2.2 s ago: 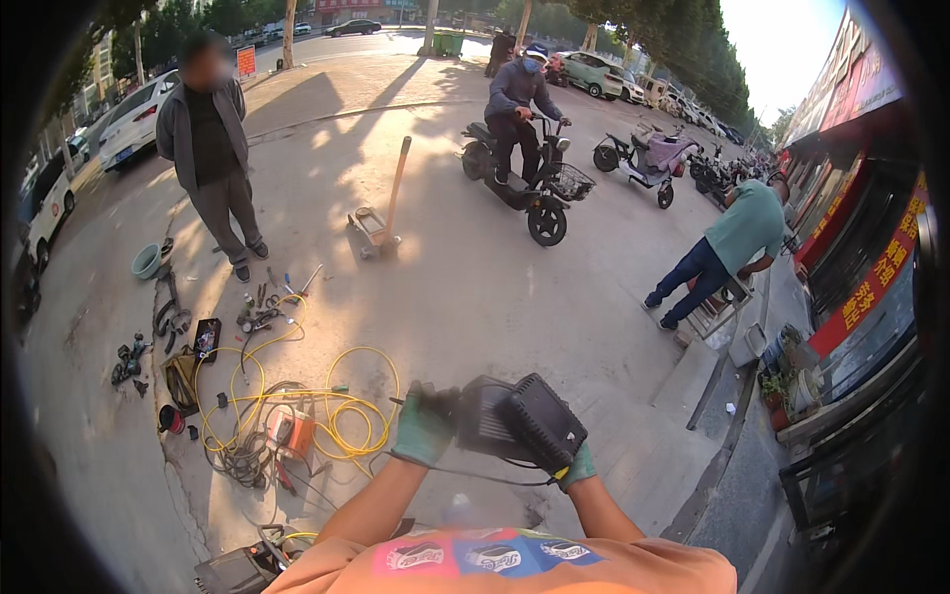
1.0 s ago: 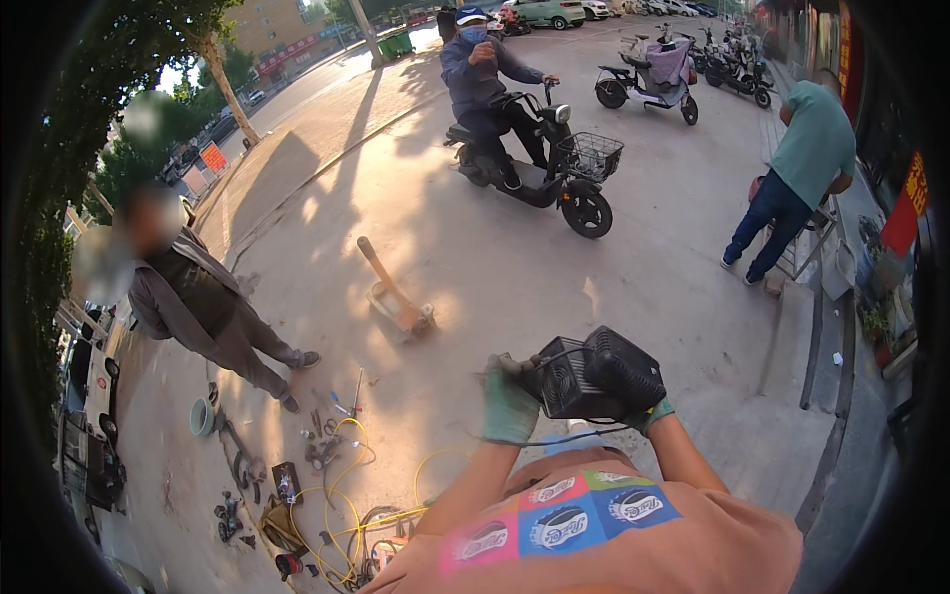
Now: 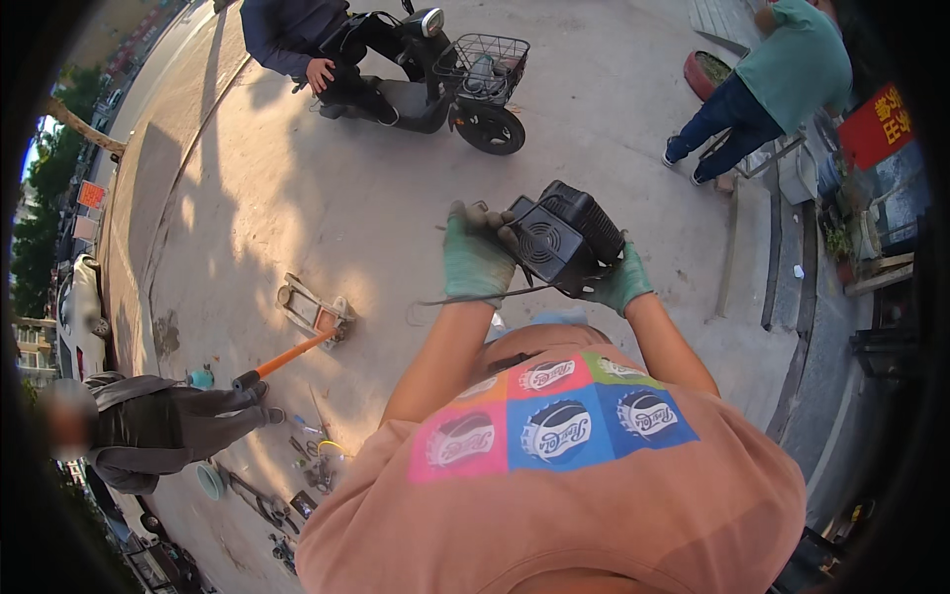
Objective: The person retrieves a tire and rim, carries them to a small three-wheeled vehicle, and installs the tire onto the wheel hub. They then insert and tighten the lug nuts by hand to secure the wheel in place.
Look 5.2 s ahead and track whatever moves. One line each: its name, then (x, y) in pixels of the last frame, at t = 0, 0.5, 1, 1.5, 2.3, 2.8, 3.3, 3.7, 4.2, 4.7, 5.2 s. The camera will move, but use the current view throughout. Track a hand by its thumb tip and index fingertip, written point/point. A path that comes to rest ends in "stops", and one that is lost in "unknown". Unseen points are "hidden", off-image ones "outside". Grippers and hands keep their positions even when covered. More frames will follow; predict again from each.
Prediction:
black battery chargers with cables: (564, 239) (528, 147) (484, 147) (447, 158) (489, 197) (442, 109) (470, 185) (523, 272) (496, 337) (487, 341) (494, 298)
left hand: (457, 202)/(480, 215) (455, 109)/(484, 129) (383, 114)/(410, 107) (373, 137)/(395, 135) (410, 138)/(431, 149) (306, 91)/(343, 86) (358, 188)/(389, 184) (439, 262)/(456, 257) (411, 335)/(432, 320) (450, 333)/(424, 317) (417, 351)/(409, 339)
right hand: (625, 228)/(583, 242) (555, 140)/(537, 159) (519, 159)/(510, 157) (472, 128)/(476, 136) (467, 96)/(457, 97) (562, 160)/(555, 167) (534, 169)/(525, 164) (482, 278)/(455, 277) (465, 335)/(446, 324) (455, 334)/(450, 324) (462, 255)/(475, 267)

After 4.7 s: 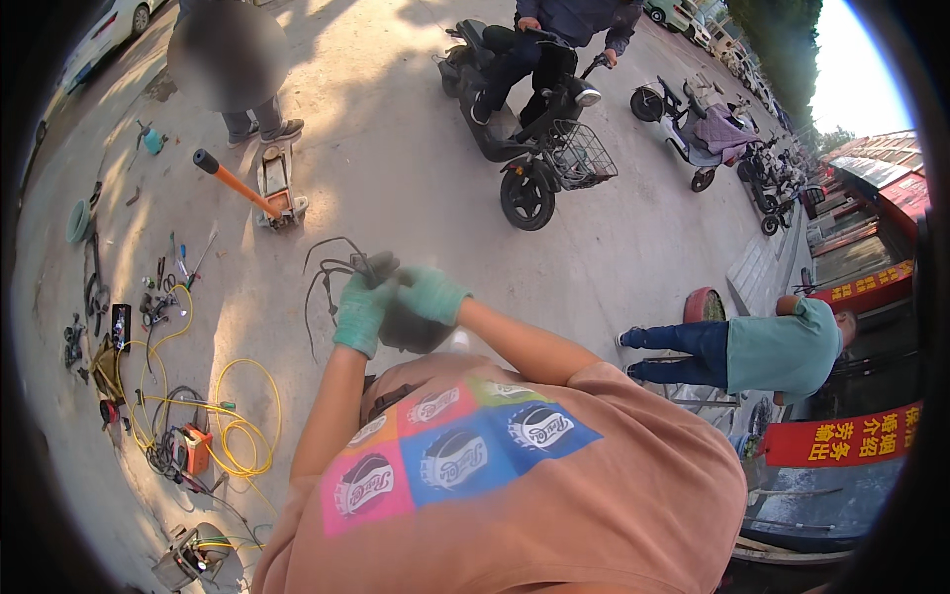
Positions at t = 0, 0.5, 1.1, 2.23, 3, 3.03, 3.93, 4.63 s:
black battery chargers with cables: (411, 318) (448, 291) (446, 279) (208, 277) (152, 232) (152, 229) (148, 232) (160, 237)
left hand: (394, 284)/(386, 255) (358, 273)/(359, 259) (344, 282)/(329, 269) (164, 354)/(167, 356) (153, 232)/(161, 231) (153, 228)/(161, 226) (146, 232)/(148, 237) (153, 234)/(164, 232)
right hand: (396, 289)/(394, 281) (457, 241)/(457, 258) (461, 221)/(466, 241) (194, 246)/(205, 263) (141, 203)/(145, 216) (137, 203)/(141, 215) (145, 198)/(142, 207) (174, 209)/(169, 210)

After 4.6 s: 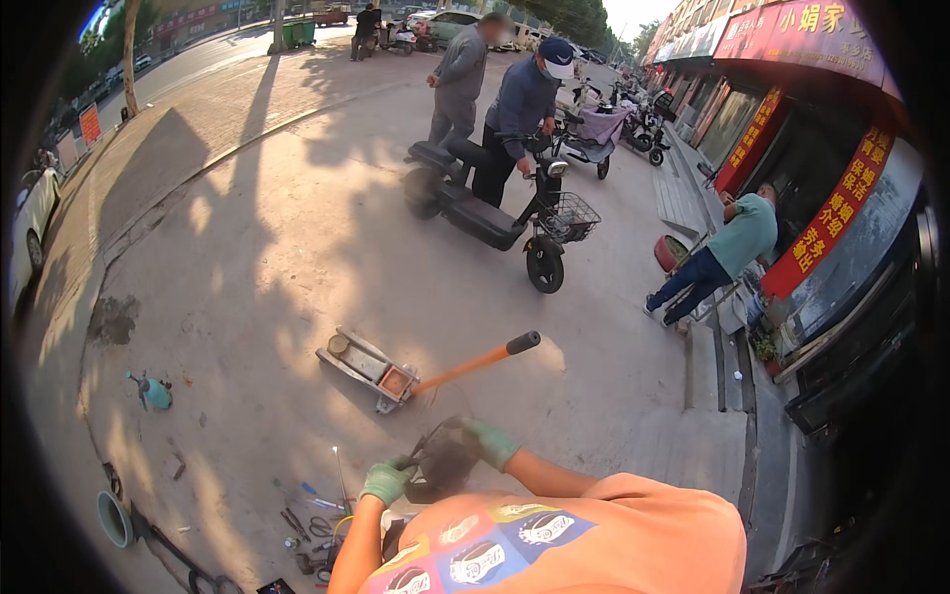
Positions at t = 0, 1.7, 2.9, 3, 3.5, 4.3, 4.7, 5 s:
black battery chargers with cables: (442, 460) (435, 464) (410, 487) (411, 489) (396, 500) (405, 499) (397, 511) (399, 518)
left hand: (415, 470)/(413, 461) (385, 469)/(392, 467) outside/(245, 591) outside outside outside unknown
right hand: (464, 419)/(446, 427) (443, 431)/(435, 444) (389, 472)/(395, 475) (389, 475)/(395, 478) (380, 494)/(387, 492) (402, 503)/(407, 503) (381, 513)/(388, 513) (394, 506)/(399, 507)

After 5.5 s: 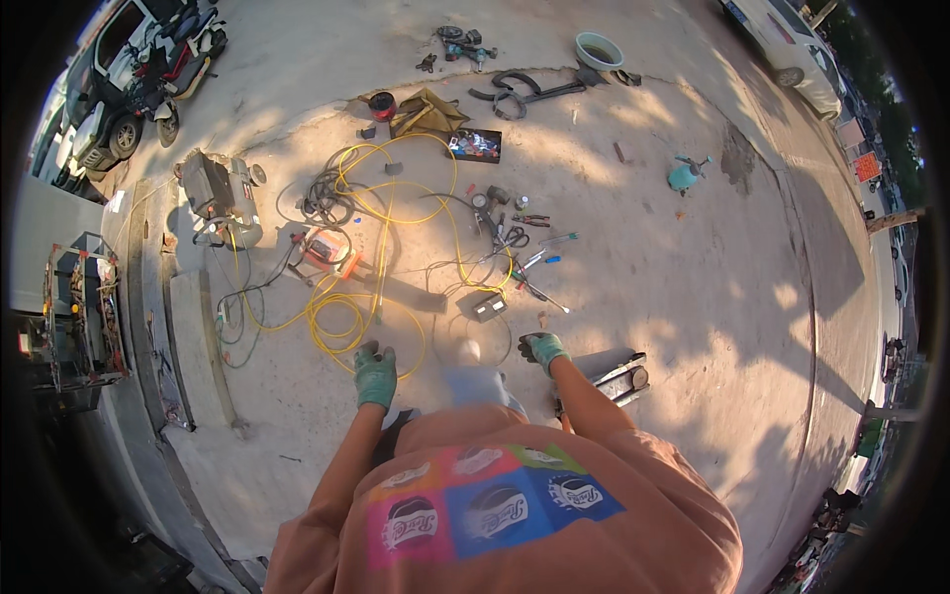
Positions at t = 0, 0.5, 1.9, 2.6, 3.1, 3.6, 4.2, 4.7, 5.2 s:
yellow-handled screwdriver: hidden hidden (148, 326) (148, 326) (160, 315) (154, 315) (146, 364) (129, 402) (149, 450)
left hand: (387, 351)/(374, 347) (339, 411)/(331, 407) (186, 421)/(193, 422) (170, 395)/(173, 394) (185, 357)/(185, 359) (179, 355)/(181, 355) (164, 376)/(167, 374) (131, 420)/(136, 417) (163, 483)/(163, 478)
right hand: (523, 338)/(519, 342) (475, 361)/(473, 365) (155, 369)/(160, 372) (146, 317)/(148, 315) (161, 310)/(161, 309) (159, 312)/(158, 310) (150, 361)/(152, 360) (130, 395)/(136, 396) (149, 446)/(156, 450)

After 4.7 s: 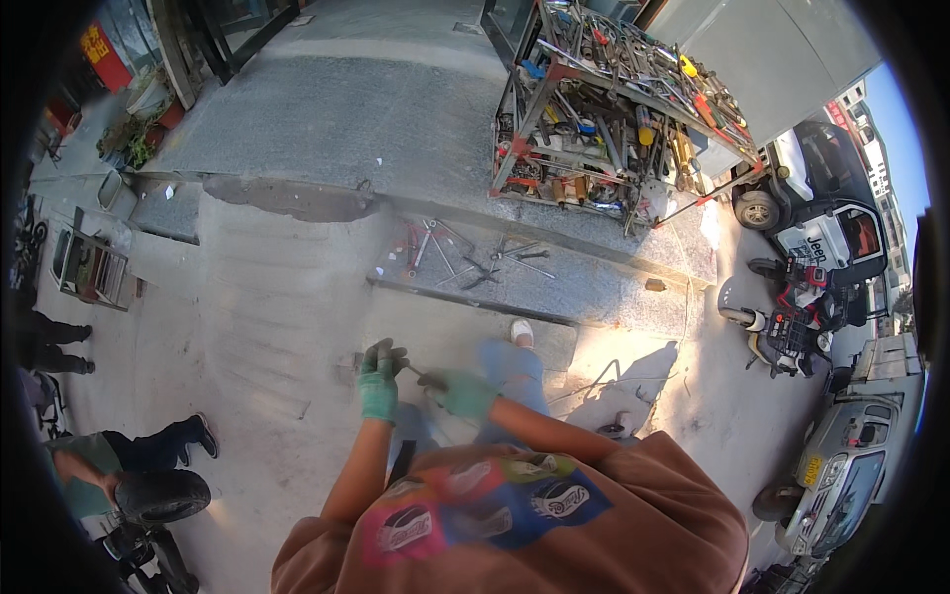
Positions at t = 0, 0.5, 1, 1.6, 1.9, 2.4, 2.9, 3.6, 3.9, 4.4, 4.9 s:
yellow-handled screwdriver: (422, 374) (319, 418) (247, 411) (155, 395) (146, 414) (161, 492) (152, 527) (159, 564) (176, 590) outside outside
small black tire on rim: (160, 495) (160, 495) (158, 488) (174, 473) (177, 507) (236, 585) outside outside outside outside outside
left hand: (388, 346)/(395, 342) (258, 424)/(268, 415) (158, 494)/(166, 489) (161, 480)/(172, 479) (175, 532)/(177, 522) outside/(248, 593) outside outside outside outside outside
right hand: (432, 392)/(429, 382) (325, 425)/(319, 418) (256, 420)/(254, 412) (160, 395)/(165, 391) (153, 417)/(155, 412) (159, 498)/(162, 495) (147, 527)/(152, 528) (155, 565)/(160, 565) (175, 591)/(179, 590) outside outside

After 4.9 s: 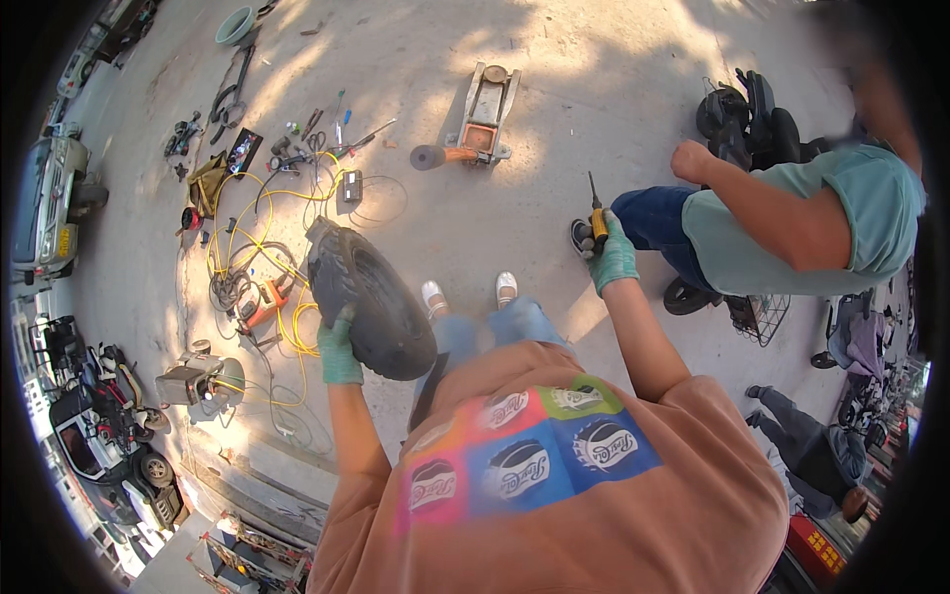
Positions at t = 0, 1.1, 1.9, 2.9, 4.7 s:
small black tire on rim: (371, 301) (252, 259) (240, 100) (208, 8) outside
left hand: (351, 308)/(345, 296) (226, 254)/(230, 255) (220, 91)/(220, 109) (194, 8)/(197, 16) outside
right hand: (607, 208)/(594, 216) (673, 173)/(666, 169) (598, 31)/(597, 29) outside outside

